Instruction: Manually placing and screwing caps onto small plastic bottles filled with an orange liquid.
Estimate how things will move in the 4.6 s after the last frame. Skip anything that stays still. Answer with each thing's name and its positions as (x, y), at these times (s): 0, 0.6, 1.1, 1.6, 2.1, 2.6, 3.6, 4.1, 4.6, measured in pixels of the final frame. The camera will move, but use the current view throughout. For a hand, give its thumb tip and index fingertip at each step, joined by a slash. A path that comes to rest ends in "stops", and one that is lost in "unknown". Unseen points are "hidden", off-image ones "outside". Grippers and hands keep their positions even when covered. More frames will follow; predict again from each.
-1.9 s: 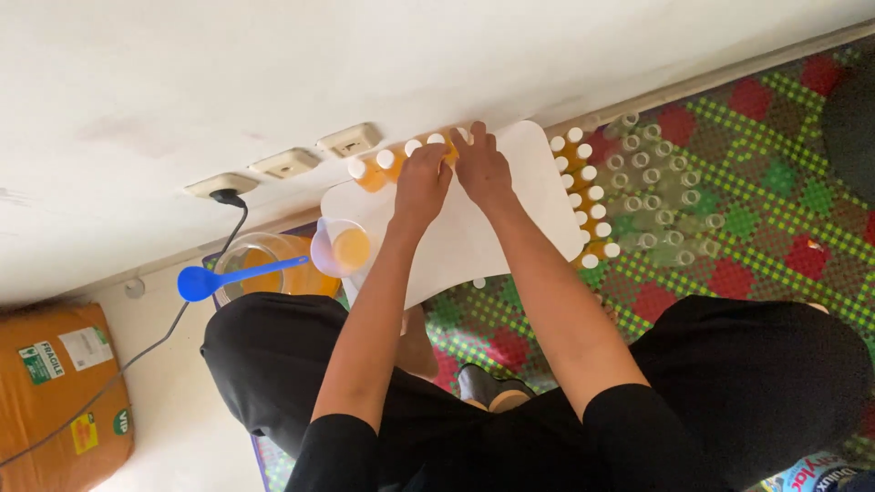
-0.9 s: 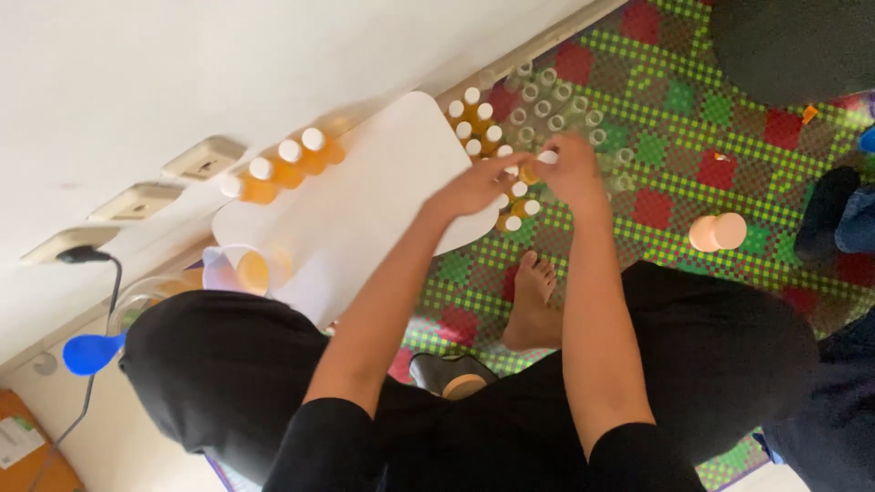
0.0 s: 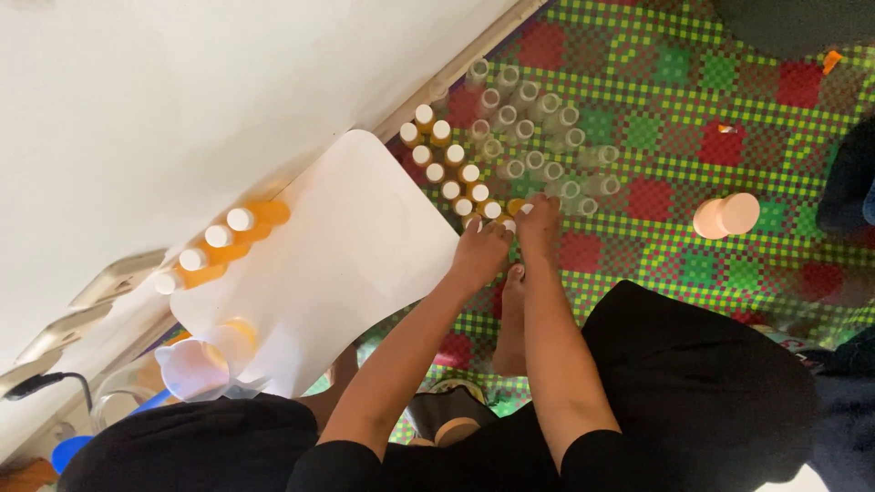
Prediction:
small white-capped bottle of orange liquid: (520, 208) (511, 228) stops
small white-capped bottle of orange liquid: (257, 216) (257, 216) (249, 214) (306, 249) (366, 236) (499, 179) (493, 218) stops
left hand: (496, 251)/(506, 236) (405, 229)/(396, 199) (263, 248)/(259, 232) (320, 267)/(288, 231) (388, 252)/(375, 227) (473, 218)/(484, 181) (467, 214)/(469, 196) (278, 264)/(238, 242) (267, 292)/(231, 268)
right hand: (522, 212)/(531, 207) (452, 179)/(461, 166) (271, 230)/(241, 217) (312, 261)/(300, 249) (360, 245)/(349, 225) (495, 185)/(505, 172) (490, 182)/(498, 171) (320, 229)/(287, 208) (271, 263)/(242, 253)

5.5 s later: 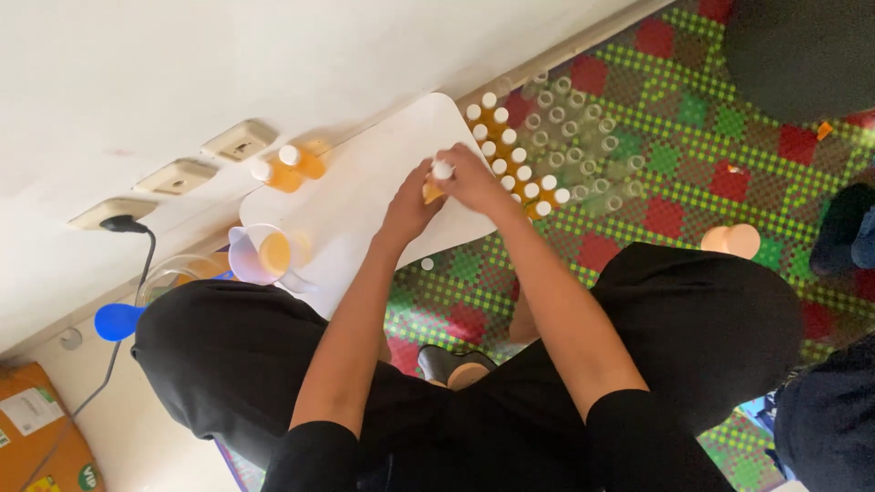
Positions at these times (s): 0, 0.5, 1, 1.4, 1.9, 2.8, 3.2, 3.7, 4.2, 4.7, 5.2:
small white-capped bottle of orange liquid: (436, 180) (536, 145) (530, 165) (530, 162) (533, 164) (540, 169) stops
small white-capped bottle of orange liquid: (302, 161) (302, 161) (302, 161) (302, 161) (302, 161) (311, 170) (374, 212) (380, 187) (400, 170) (541, 111) (533, 126)
left hand: (448, 196)/(435, 159) (537, 174)/(542, 131) (526, 192)/(532, 173) (519, 191)/(531, 172) (464, 157)/(466, 142) (312, 208)/(312, 199) (382, 235)/(369, 200) (399, 198)/(380, 164) (421, 184)/(402, 145) (521, 147)/(516, 108) (521, 149)/(520, 126)
right hand: (438, 183)/(436, 162) (535, 152)/(540, 136) (534, 172)/(532, 163) (534, 174)/(535, 165) (479, 139)/(486, 131) (333, 186)/(320, 170) (370, 210)/(367, 196) (376, 190)/(381, 174) (391, 173)/(402, 162) (546, 120)/(554, 103) (539, 131)/(546, 125)

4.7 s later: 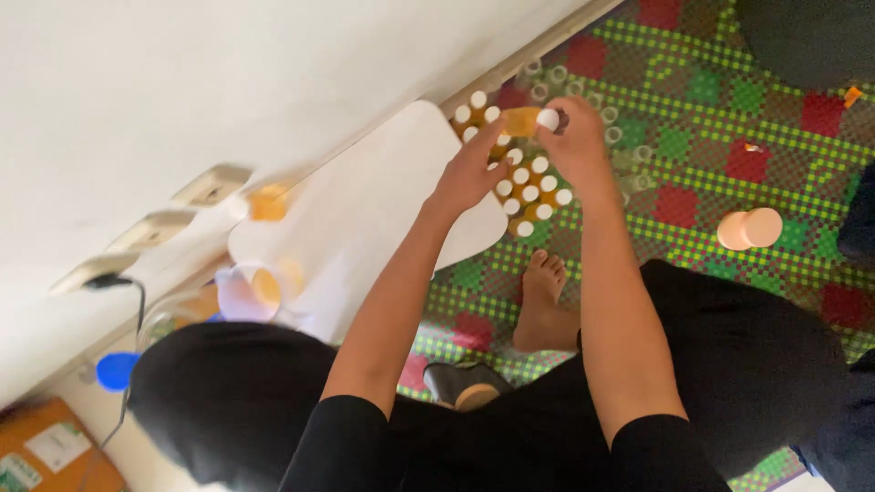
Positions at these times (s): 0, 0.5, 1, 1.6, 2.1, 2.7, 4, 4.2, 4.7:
small white-capped bottle of orange liquid: (530, 122) (525, 131) (519, 141) (520, 151) stops
small white-capped bottle of orange liquid: (257, 205) (257, 205) (257, 205) (257, 205) (257, 205) (257, 205) (373, 271) (380, 257) (399, 246)
left hand: (513, 162)/(504, 118) (514, 156)/(512, 130) (504, 168)/(511, 151) (499, 178)/(506, 167) (495, 169)/(498, 154) (308, 215)/(295, 194) (390, 287)/(382, 249) (400, 273)/(393, 238) (421, 269)/(411, 230)
right hand: (537, 130)/(545, 110) (532, 134)/(540, 127) (519, 142)/(528, 133) (522, 156)/(525, 142) (528, 141)/(526, 128) (328, 210)/(307, 195) (375, 284)/(361, 270) (383, 274)/(375, 250) (404, 257)/(400, 238)

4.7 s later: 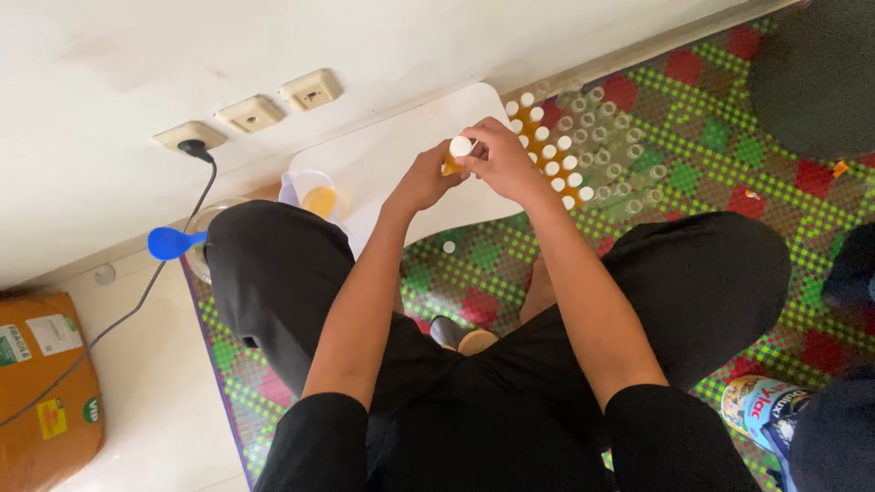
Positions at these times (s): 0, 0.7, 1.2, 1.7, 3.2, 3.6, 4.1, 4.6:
small white-capped bottle of orange liquid: (455, 154) (517, 109) (544, 69) (565, 88) (547, 132) (546, 125) stops
left hand: (469, 177)/(468, 145) (532, 130)/(530, 93) (554, 91)/(555, 63) (549, 112)/(553, 83) (530, 137)/(542, 127) (534, 138)/(543, 130) (537, 141)/(552, 131) (533, 147)/(541, 133)
right hand: (461, 157)/(460, 142) (509, 105)/(513, 91) (536, 65)/(546, 60) (564, 96)/(579, 81) (551, 134)/(553, 132) (546, 134)/(548, 126) (561, 136)/(567, 141) (549, 141)/(556, 134)

